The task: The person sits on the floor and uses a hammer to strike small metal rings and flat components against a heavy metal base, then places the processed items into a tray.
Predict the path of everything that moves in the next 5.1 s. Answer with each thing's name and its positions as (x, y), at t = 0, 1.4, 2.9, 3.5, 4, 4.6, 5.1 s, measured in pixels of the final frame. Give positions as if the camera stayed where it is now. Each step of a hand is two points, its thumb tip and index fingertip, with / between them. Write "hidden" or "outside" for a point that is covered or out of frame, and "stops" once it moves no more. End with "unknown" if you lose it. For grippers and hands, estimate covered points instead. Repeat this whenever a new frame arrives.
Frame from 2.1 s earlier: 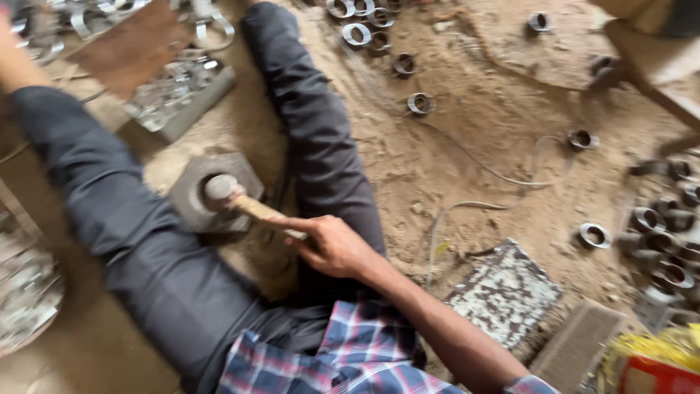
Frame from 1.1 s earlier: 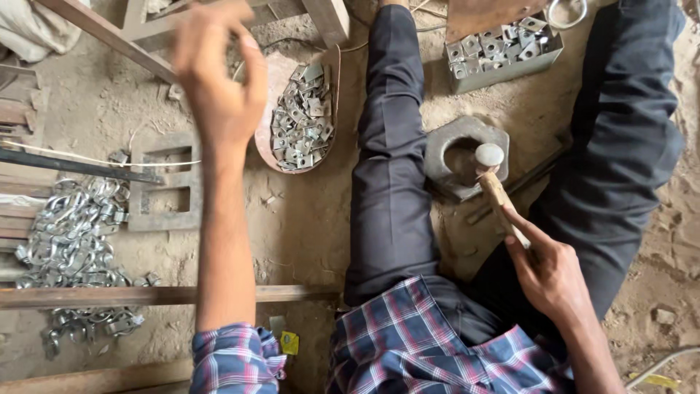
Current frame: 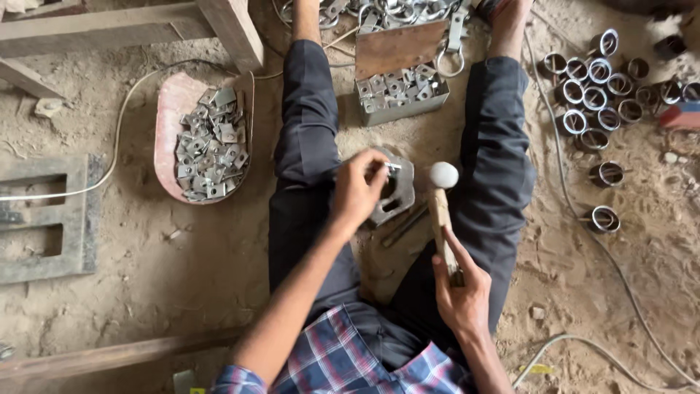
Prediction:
wooden-handled hammer: (441, 213) (430, 211) (427, 212) (423, 200) (453, 216) (428, 217) (438, 196)
small metal plate with hole: (392, 169) hidden hidden hidden hidden hidden (397, 189)
left hand: (387, 167)/(386, 160) (382, 183)/(394, 177) (391, 187)/(402, 179) (391, 188)/(394, 178) outside (413, 213)/(423, 211) (352, 173)/(359, 150)
right hand: (433, 255)/(449, 223) (430, 256)/(436, 219) (427, 253)/(433, 219) (421, 249)/(432, 208) (459, 265)/(464, 226) (426, 265)/(430, 209) (436, 245)/(446, 196)

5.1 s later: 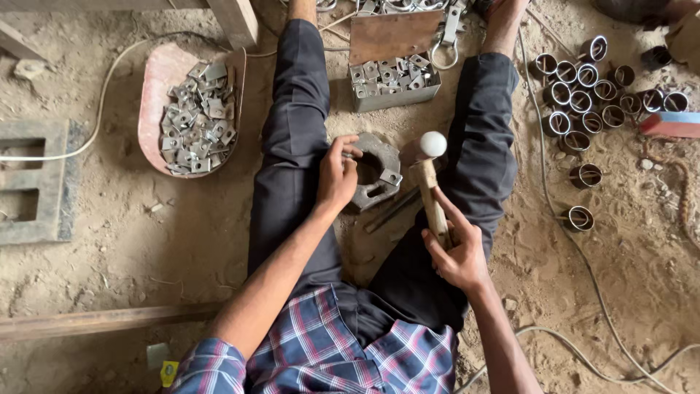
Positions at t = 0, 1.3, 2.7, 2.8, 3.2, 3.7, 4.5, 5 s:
wooden-handled hammer: (430, 186) (456, 195) (456, 196) (456, 197) (453, 194) (436, 191) (410, 193) (439, 182)
left hand: (347, 162)/(355, 140) (391, 185)/(399, 169) (383, 169)/(387, 159) (381, 168)/(384, 159) (380, 158)/(383, 146) (349, 150)/(359, 133) (377, 171)/(383, 133) (387, 168)/(393, 145)
right hand: (426, 233)/(438, 186) (444, 228)/(466, 183) (447, 231)/(466, 184) (446, 231)/(465, 184) (445, 230)/(463, 182) (430, 232)/(439, 192) (417, 244)/(415, 192) (431, 229)/(455, 180)

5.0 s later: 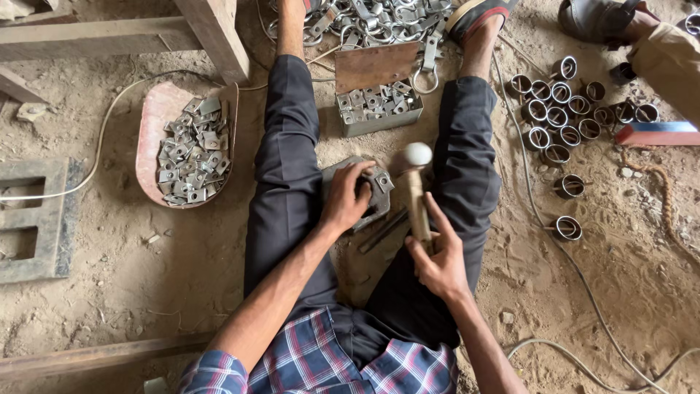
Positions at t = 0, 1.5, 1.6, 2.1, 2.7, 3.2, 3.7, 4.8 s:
wooden-handled hammer: (417, 197) (459, 176) (447, 174) (384, 195) (420, 202) (415, 199) (394, 182) (430, 202)
small metal plate with hole: (383, 182) (377, 181) (377, 185) hidden hidden (383, 182) (360, 184) hidden
left hand: (368, 187)/(373, 165) (371, 204)/(374, 184) (367, 188)/(368, 166) (322, 164)/(322, 142) (391, 220)/(393, 183) (381, 218)/(383, 179) (340, 174)/(344, 160) (389, 200)/(383, 196)
right hand: (411, 242)/(431, 195) (441, 209)/(462, 178) (430, 205)/(455, 169) (384, 227)/(390, 185) (403, 230)/(431, 196) (401, 226)/(423, 193) (386, 216)/(394, 177) (413, 219)/(439, 194)

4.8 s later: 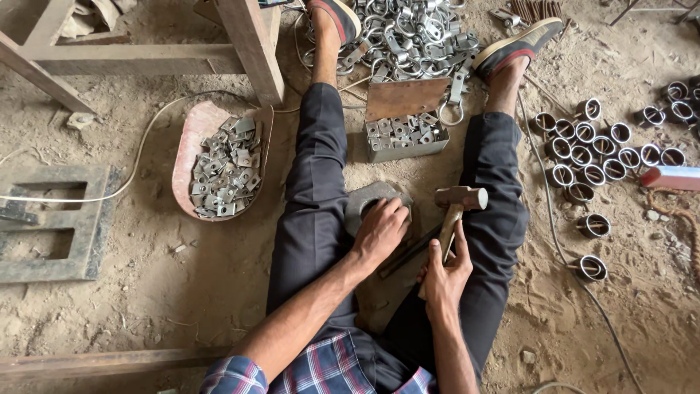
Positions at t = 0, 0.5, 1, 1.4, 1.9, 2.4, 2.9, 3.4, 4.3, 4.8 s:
wooden-handled hammer: (450, 227) (430, 220) (430, 228) (432, 225) (435, 219) (415, 217) (404, 221) (432, 218) stops
small metal plate with hole: hidden (389, 193) (400, 205) stops
left hand: (408, 222)/(402, 218) (386, 183)/(381, 180) (392, 205)/(398, 197) (381, 206)/(395, 192) (378, 204)/(393, 194) (362, 195)/(365, 167) (363, 200)/(371, 183) (404, 230)/(401, 200) (373, 182)/(359, 196) (377, 183)/(360, 202)
right hand: (432, 241)/(458, 219) (413, 235)/(438, 212) (414, 246)/(437, 219) (417, 245)/(441, 217) (417, 243)/(441, 215) (407, 245)/(417, 210) (398, 248)/(407, 213) (416, 244)/(438, 216) stops

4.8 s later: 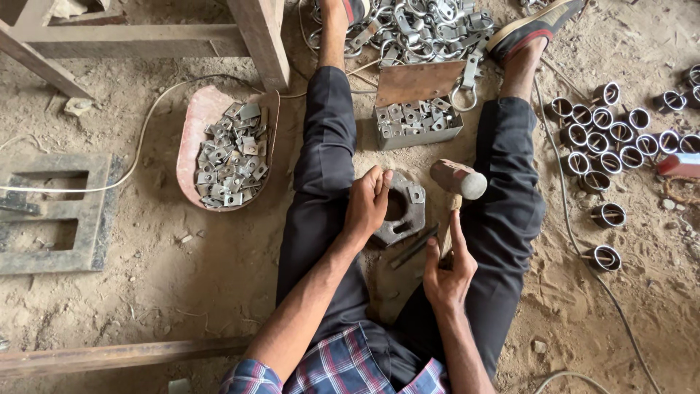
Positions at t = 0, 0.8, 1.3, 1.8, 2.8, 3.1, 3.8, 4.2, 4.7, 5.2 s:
wooden-handled hammer: (453, 208) (464, 209) (420, 213) (451, 215) (439, 237) (437, 239) (449, 244) stops
small metal plate with hole: (417, 194) (417, 194) hidden hidden (393, 122) hidden hidden hidden hidden hidden
left hand: (391, 171)/(374, 190) (366, 184)/(374, 183) (364, 187)/(372, 180) (411, 191)/(401, 169) (386, 122)/(385, 110) (363, 116)/(370, 105) (215, 138)/(193, 118) (245, 155)/(199, 127) (234, 147)/(199, 114) (237, 167)/(202, 142)
right hand: (432, 237)/(457, 210) (445, 237)/(474, 208) (418, 246)/(422, 206) (432, 241)/(461, 211) (420, 249)/(443, 221) (419, 248)/(440, 223) (435, 251)/(453, 225) stops

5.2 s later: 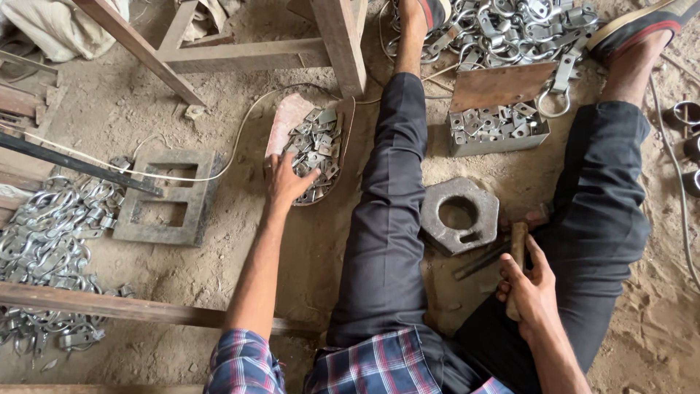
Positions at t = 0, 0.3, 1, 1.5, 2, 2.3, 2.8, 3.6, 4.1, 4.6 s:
wooden-handled hammer: (518, 254) (515, 253) (520, 252) (521, 255) (522, 256) (525, 257) (521, 259) (523, 230) (520, 198) (494, 225)
small metal plate with hole: hidden hidden (279, 155) (285, 151) (295, 158) (299, 157) (321, 144) (476, 198) (463, 209) hidden
left hand: (317, 172)/(291, 152) (312, 171)/(292, 155) (289, 152)/(279, 147) (294, 147)/(284, 143) (288, 149)/(286, 144) (291, 151)/(288, 147) (327, 147)/(324, 140) (481, 201)/(476, 198) (436, 164)/(446, 163) (444, 169)/(453, 165)
right hand: (502, 258)/(525, 235) (500, 259)/(523, 236) (503, 257)/(525, 233) (505, 260)/(529, 238) (506, 261)/(530, 238) (508, 259)/(531, 237) (507, 260)/(531, 241) (499, 257)/(536, 224) (501, 240)/(531, 201) (488, 260)/(502, 220)

